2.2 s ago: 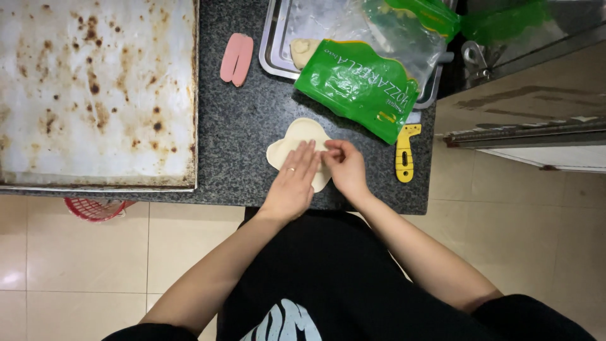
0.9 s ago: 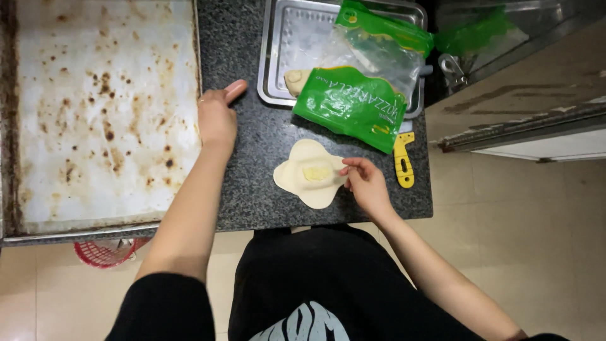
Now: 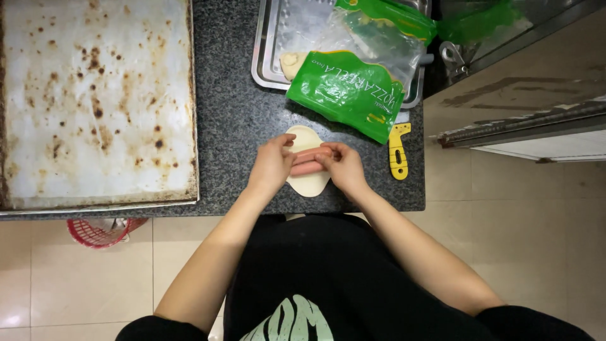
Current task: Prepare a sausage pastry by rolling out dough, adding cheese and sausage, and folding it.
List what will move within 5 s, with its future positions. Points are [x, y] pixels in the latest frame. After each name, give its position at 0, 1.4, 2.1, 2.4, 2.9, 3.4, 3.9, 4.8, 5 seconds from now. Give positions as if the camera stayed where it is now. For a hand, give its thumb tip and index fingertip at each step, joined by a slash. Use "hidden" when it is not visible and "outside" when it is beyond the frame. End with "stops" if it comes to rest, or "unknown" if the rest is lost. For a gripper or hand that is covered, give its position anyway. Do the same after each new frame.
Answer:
left hand: [292, 159]/[295, 139] [295, 133]/[290, 118] [284, 121]/[284, 117] [283, 125]/[282, 117] [289, 185]/[290, 179] [311, 182]/[307, 154] [304, 183]/[288, 136] [302, 199]/[294, 184] [305, 194]/[302, 188]
right hand: [316, 158]/[322, 148] [313, 130]/[309, 121] [318, 116]/[318, 115] [322, 117]/[322, 111] [330, 181]/[329, 177] [320, 175]/[318, 149] [316, 180]/[329, 131] [327, 187]/[334, 163] [320, 193]/[321, 186]

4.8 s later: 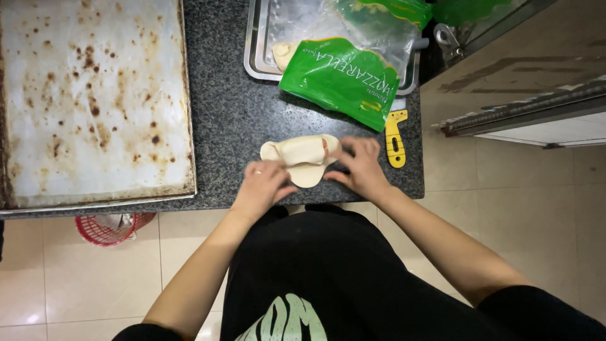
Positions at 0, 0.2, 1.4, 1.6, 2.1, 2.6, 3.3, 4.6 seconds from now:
left hand: [298, 192]/[289, 176] [300, 186]/[298, 180] [316, 160]/[320, 134] [324, 171]/[327, 142] [330, 171]/[322, 122] [330, 166]/[329, 119] [331, 164]/[342, 123] [298, 147]/[310, 138]
right hand: [322, 179]/[329, 154] [316, 185]/[317, 178] [334, 125]/[334, 129] [346, 145]/[347, 142] [334, 171]/[339, 134] [328, 158]/[336, 130] [330, 153]/[340, 137] [314, 166]/[310, 162]

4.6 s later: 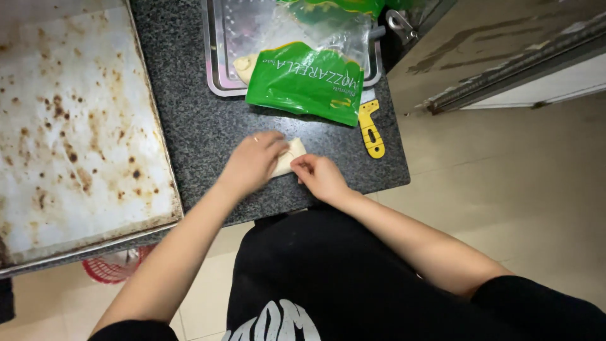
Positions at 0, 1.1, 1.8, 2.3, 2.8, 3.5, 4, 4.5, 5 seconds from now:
pale pastry dough: [282, 159] [264, 169] [258, 173] [264, 173] [269, 172] [266, 172] [275, 166] [288, 160] [287, 174]
left hand: [276, 156]/[287, 145] [263, 194]/[253, 190] [252, 184]/[249, 184] [261, 187]/[260, 187] [269, 191]/[268, 183] [245, 199]/[244, 199] [285, 195]/[276, 179] [295, 177]/[273, 143] [284, 197]/[281, 168]
right hand: [296, 171]/[293, 168] [260, 154]/[248, 157] [255, 172]/[250, 171] [247, 156]/[249, 165] [239, 161]/[250, 165] [241, 170]/[240, 163] [283, 153]/[271, 157] [299, 153]/[283, 138] [300, 191]/[289, 166]

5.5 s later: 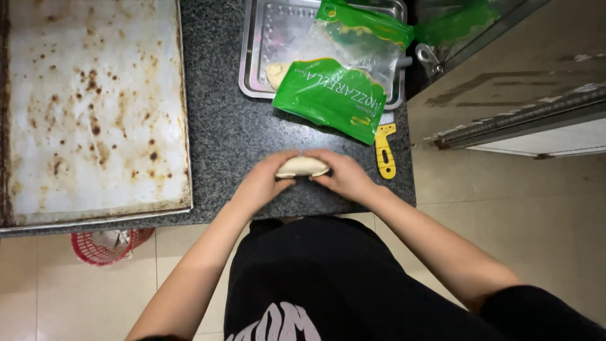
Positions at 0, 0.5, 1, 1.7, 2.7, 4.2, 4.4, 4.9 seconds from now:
pale pastry dough: [302, 168] [295, 122] [272, 146] [291, 153] [213, 149] [90, 79] stops
left hand: [289, 186]/[297, 154] [272, 141]/[228, 102] [215, 132]/[268, 121] [232, 125]/[288, 120] [158, 146]/[197, 132] [99, 108]/[111, 107] [33, 132]/[16, 134] [112, 137]/[113, 131]
right hand: [313, 180]/[305, 153] [308, 137]/[308, 114] [326, 139]/[320, 116] [352, 94]/[308, 77] [336, 133]/[328, 132] [261, 149]/[262, 145] [253, 145]/[255, 142] [326, 130]/[331, 139]

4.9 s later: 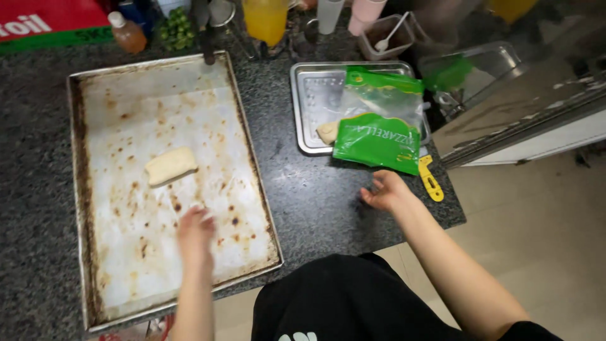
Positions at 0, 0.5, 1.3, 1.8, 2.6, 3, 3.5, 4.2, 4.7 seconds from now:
green mozzarella bag: [381, 121] [386, 115] [353, 244] outside outside hidden hidden hidden hidden
left hand: [200, 213]/[196, 208] [317, 192]/[313, 186] [300, 322]/[307, 315] outside outside unknown
right hand: [374, 171]/[375, 179] [395, 141]/[389, 155] [360, 218]/[361, 228] outside outside unknown

